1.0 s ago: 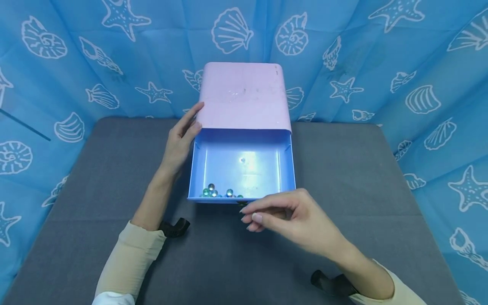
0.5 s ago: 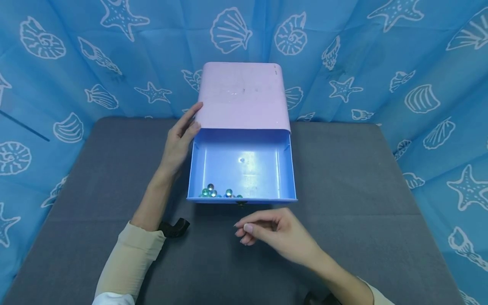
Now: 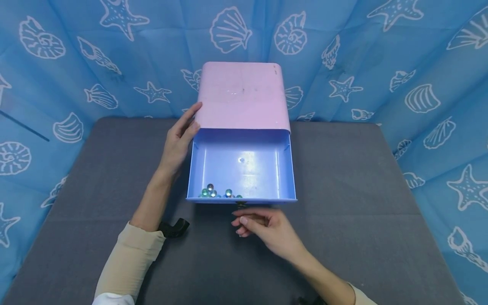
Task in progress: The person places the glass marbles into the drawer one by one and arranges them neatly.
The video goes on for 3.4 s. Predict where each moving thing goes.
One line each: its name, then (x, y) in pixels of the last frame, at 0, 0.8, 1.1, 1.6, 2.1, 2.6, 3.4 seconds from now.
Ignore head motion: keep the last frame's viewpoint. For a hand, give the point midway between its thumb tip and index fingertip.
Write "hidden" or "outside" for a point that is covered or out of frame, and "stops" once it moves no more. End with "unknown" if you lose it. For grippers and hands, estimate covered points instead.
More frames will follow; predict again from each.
light blue plastic drawer: (242, 168) (241, 167) (241, 167) (242, 164) (244, 158) (243, 151) (242, 142)
right hand: (242, 218) (235, 216) (234, 211) (235, 204) (237, 188) (236, 170) (237, 152)

